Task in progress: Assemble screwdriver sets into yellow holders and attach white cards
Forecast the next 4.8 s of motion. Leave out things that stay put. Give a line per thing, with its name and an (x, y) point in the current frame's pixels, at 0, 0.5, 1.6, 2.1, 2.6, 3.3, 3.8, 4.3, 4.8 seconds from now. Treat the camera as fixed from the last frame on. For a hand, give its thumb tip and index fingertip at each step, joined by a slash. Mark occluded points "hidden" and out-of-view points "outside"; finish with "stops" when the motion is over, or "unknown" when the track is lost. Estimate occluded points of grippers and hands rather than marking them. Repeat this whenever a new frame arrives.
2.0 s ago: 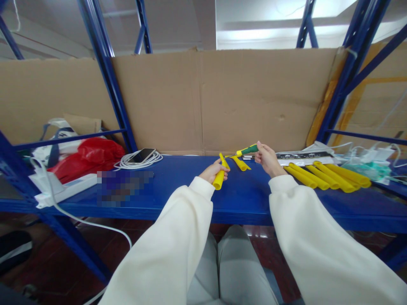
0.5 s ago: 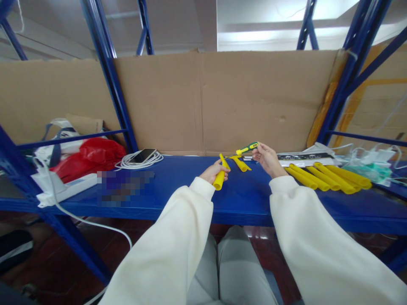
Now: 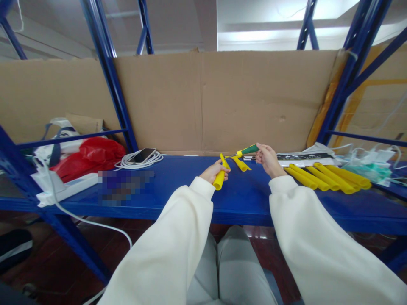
green and yellow screwdriver: (245, 152) (246, 152) (246, 153) (246, 152) (245, 158) (234, 173) stops
right hand: (254, 141)/(260, 148) (255, 140)/(258, 147) (257, 139)/(261, 151) (254, 139)/(261, 150) (249, 145)/(255, 153) (241, 166)/(244, 168) (242, 167)/(245, 168) (242, 166)/(245, 168) (258, 162)/(255, 159)

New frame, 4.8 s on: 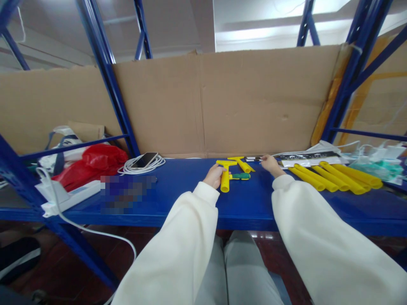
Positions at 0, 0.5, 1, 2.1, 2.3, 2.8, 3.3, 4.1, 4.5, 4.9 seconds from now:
yellow T-shaped scraper: (225, 176) (227, 178) (227, 177) (226, 175) (224, 173) (221, 176) (221, 176) (216, 168) (210, 162) (228, 165)
black and white packaging card: (254, 158) (254, 158) (249, 156) (247, 143) (235, 148) (223, 159) (227, 159) (232, 150) (235, 156) (225, 162)
left hand: (227, 169)/(218, 161) (229, 170)/(220, 162) (228, 171)/(221, 162) (227, 169)/(225, 160) (226, 163)/(226, 160) (221, 162)/(222, 158) (221, 163)/(223, 160) (211, 159)/(212, 156) (206, 159)/(202, 153) (216, 160)/(214, 154)
right hand: (260, 163)/(257, 160) (255, 163)/(253, 159) (254, 162)/(253, 155) (250, 155)/(248, 145) (242, 156)/(238, 148) (233, 162)/(227, 159) (237, 157)/(239, 155) (240, 153)/(242, 155) (243, 154)/(246, 155) (236, 162)/(241, 162)

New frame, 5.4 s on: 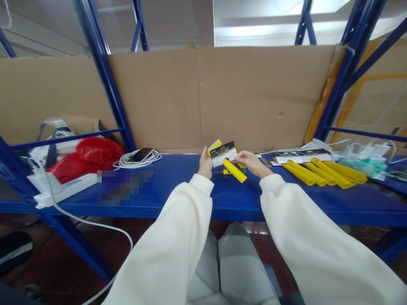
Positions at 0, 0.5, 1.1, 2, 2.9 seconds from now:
yellow T-shaped scraper: (231, 167) (233, 171) (234, 172) (240, 170) (234, 171)
black and white packaging card: (223, 153) (225, 153) (225, 151) (233, 149) (228, 150)
left hand: (217, 153)/(207, 145) (215, 150)/(217, 145) (208, 144)/(223, 144) (224, 156)/(224, 157) (229, 160)/(229, 150)
right hand: (232, 157)/(237, 158) (231, 156)/(238, 158) (233, 154)/(240, 156) (242, 150)/(250, 153) (238, 155)/(242, 148)

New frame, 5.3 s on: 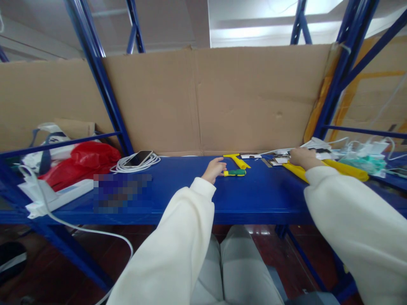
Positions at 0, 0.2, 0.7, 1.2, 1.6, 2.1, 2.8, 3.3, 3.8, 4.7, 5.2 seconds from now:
yellow T-shaped scraper: (238, 161) (238, 161) (236, 158) (221, 163) (218, 161) (231, 165) (220, 171) stops
metal scraper blade: (267, 163) (267, 163) (267, 163) (267, 163) (267, 163) (267, 163) (267, 163) (266, 163) (265, 162) (234, 153) (230, 158)
small yellow clamp plate: hidden hidden hidden hidden hidden (247, 150) (234, 165) (245, 164) (245, 164) (245, 164) hidden
left hand: (225, 166)/(225, 158) (224, 164)/(223, 157) (219, 162)/(214, 155) (222, 155)/(223, 156) (219, 159)/(217, 153) (232, 171)/(231, 161) (224, 168)/(224, 163) (229, 170)/(227, 165) (229, 170)/(228, 165) (227, 170)/(225, 164) (225, 168)/(223, 163)
right hand: (289, 158)/(288, 157) (260, 159)/(261, 160) (238, 160)/(239, 159) (222, 164)/(221, 161) (226, 156)/(227, 160) (241, 144)/(240, 147) (230, 162)/(237, 170) (263, 165)/(265, 161) (265, 165)/(269, 163) (239, 160)/(243, 161) (235, 166)/(240, 166)

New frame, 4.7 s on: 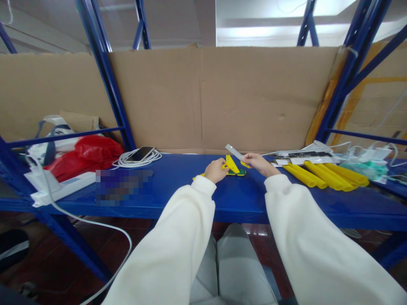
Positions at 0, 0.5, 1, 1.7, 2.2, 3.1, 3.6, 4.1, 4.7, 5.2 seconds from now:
metal scraper blade: (235, 152) (231, 157) (232, 158) (234, 158) (235, 162) stops
small yellow clamp plate: (245, 165) hidden hidden hidden hidden (244, 163) (243, 164) (243, 164) (250, 159) (245, 156)
left hand: (227, 169)/(226, 164) (225, 167)/(223, 162) (226, 166)/(224, 161) (226, 167)/(231, 155) (227, 168)/(235, 162) stops
right hand: (239, 160)/(244, 161) (235, 166)/(240, 166) (233, 166)/(242, 166) (231, 170)/(241, 169) (233, 162)/(242, 164) (246, 162)/(244, 165) (246, 167)/(246, 167) (248, 168)/(246, 166) (248, 153)/(249, 155) (242, 156)/(242, 155)

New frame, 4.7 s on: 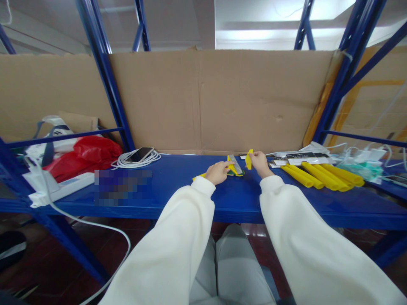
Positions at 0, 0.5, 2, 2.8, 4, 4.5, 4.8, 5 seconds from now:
small yellow clamp plate: (249, 159) (243, 157) (232, 164) (235, 166) (236, 166) (237, 171) stops
right hand: (247, 154)/(248, 156) (241, 157)/(241, 156) (231, 162)/(236, 160) (259, 165)/(255, 162) (253, 164)/(254, 164) (231, 163)/(234, 164) stops

